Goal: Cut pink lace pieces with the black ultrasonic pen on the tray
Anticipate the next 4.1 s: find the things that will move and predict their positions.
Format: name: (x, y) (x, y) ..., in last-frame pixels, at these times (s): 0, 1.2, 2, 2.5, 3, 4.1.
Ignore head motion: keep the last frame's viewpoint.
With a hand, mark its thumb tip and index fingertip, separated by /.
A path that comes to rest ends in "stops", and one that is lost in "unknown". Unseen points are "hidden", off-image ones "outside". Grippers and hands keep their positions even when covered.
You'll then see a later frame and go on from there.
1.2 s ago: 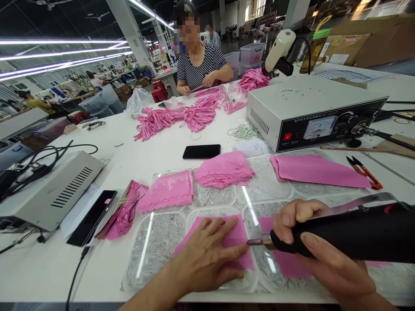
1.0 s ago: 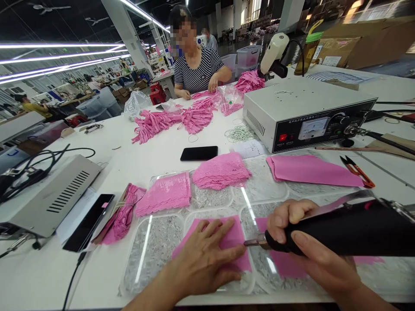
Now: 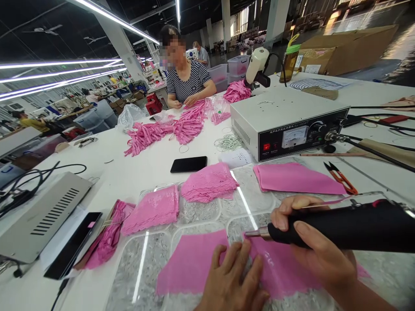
black ultrasonic pen: (340, 227) (346, 235) (369, 232) (383, 231) (374, 227) (411, 223)
left hand: (270, 290)/(261, 259) outside/(266, 288) outside/(268, 299) (257, 285)/(260, 270) (253, 264)/(255, 247) (256, 265)/(255, 248)
right hand: (294, 217)/(295, 212) (303, 229)/(305, 228) unknown

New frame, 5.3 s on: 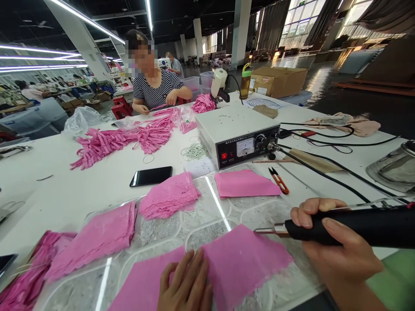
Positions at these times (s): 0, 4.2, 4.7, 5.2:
lined pink lace piece: (243, 262) outside (90, 256) (91, 253)
left hand: (202, 278)/(207, 261) outside (66, 250)/(72, 254) (94, 238)/(100, 238)

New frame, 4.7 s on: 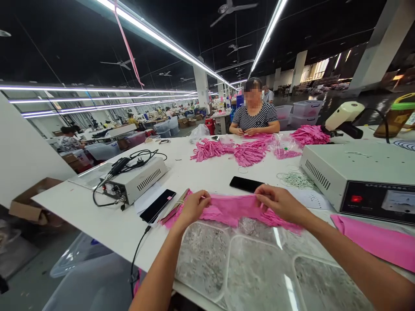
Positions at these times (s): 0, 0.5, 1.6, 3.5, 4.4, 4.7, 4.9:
lined pink lace piece: (233, 208) (222, 207) (219, 204) stops
pink lace piece: hidden hidden (271, 206) (273, 201) (258, 255) (253, 252) (252, 249)
left hand: (211, 198)/(210, 202) (220, 201)/(220, 203) (253, 209)/(249, 208) (254, 181)/(251, 183) (240, 268)/(251, 270) (241, 262)/(247, 250) (238, 260)/(243, 249)
right hand: (254, 194)/(256, 201) (258, 204)/(262, 206) (253, 206)/(256, 207) unknown

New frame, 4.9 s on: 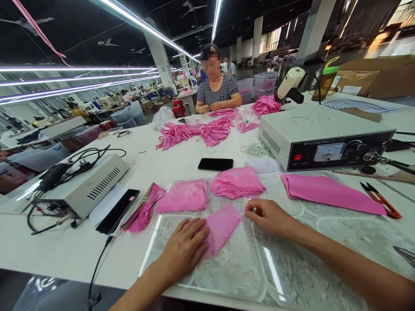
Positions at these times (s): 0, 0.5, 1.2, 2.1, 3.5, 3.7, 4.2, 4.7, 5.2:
pink lace piece: (219, 227) (224, 235) (232, 250) (230, 241) stops
pink lace piece: (237, 181) (237, 181) (237, 181) (237, 181) (232, 182) (230, 183) (247, 171) (306, 228) (315, 247)
left hand: (205, 244)/(210, 232) (207, 245)/(213, 233) (215, 238)/(221, 232) (213, 181)/(210, 179) (211, 174)/(209, 172) (210, 177)/(207, 176) (243, 177)/(235, 176) (282, 244)/(285, 245) (295, 193)/(294, 192)
right hand: (244, 215)/(246, 220) (249, 224)/(249, 226) (260, 242)/(258, 251) (223, 186)/(229, 187) (208, 177)/(209, 176) (213, 172)/(213, 172) (249, 154)/(249, 158) (365, 232)/(379, 242) (350, 197)/(345, 202)

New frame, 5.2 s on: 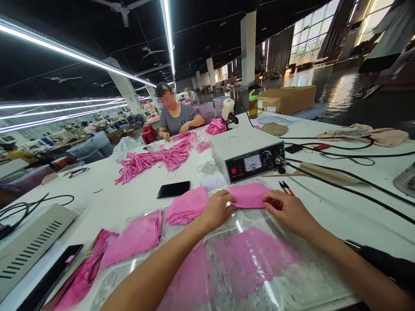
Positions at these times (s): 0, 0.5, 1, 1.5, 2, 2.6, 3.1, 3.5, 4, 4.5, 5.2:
plain pink fabric piece: (250, 195) (250, 195) (246, 196) (248, 195) (254, 255) (256, 255) (252, 255) (253, 258) (250, 242) (237, 251) (181, 286)
left hand: (235, 207)/(236, 207) (240, 198)/(238, 195) (240, 188)/(239, 185) (236, 198)/(233, 200) (231, 273)/(233, 285) (233, 273)/(237, 283) (234, 273)/(236, 283) (233, 273)/(235, 283) (253, 260)/(254, 262) (224, 261)/(225, 266) (170, 271)/(169, 279)
right hand: (266, 204)/(266, 208) (262, 204)/(261, 208) (251, 202)/(249, 197) (266, 207)/(260, 205) (288, 259)/(272, 265) (287, 273)/(273, 268) (269, 275)/(266, 281) (267, 273)/(264, 281) (262, 257)/(256, 258) (257, 229)/(246, 228) (192, 250)/(189, 256)

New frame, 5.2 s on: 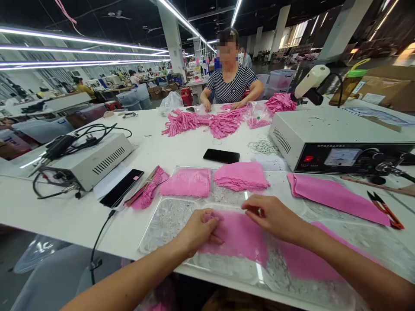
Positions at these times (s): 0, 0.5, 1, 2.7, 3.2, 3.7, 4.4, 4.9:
plain pink fabric piece: (237, 233) (238, 235) (237, 234) (233, 238) (232, 241) (236, 230) stops
left hand: (226, 218)/(220, 223) (213, 235)/(210, 244) (205, 235)/(207, 242) (205, 230)/(208, 224) (210, 235)/(209, 227) (210, 235)/(214, 225) (217, 234)/(230, 225) (291, 251)/(306, 242)
right hand: (249, 210)/(243, 214) (262, 213)/(264, 221) (263, 213)/(267, 219) (253, 235)/(260, 248) (223, 221)/(224, 231) (229, 211)/(220, 216) (318, 213)/(307, 217) (399, 260)/(382, 258)

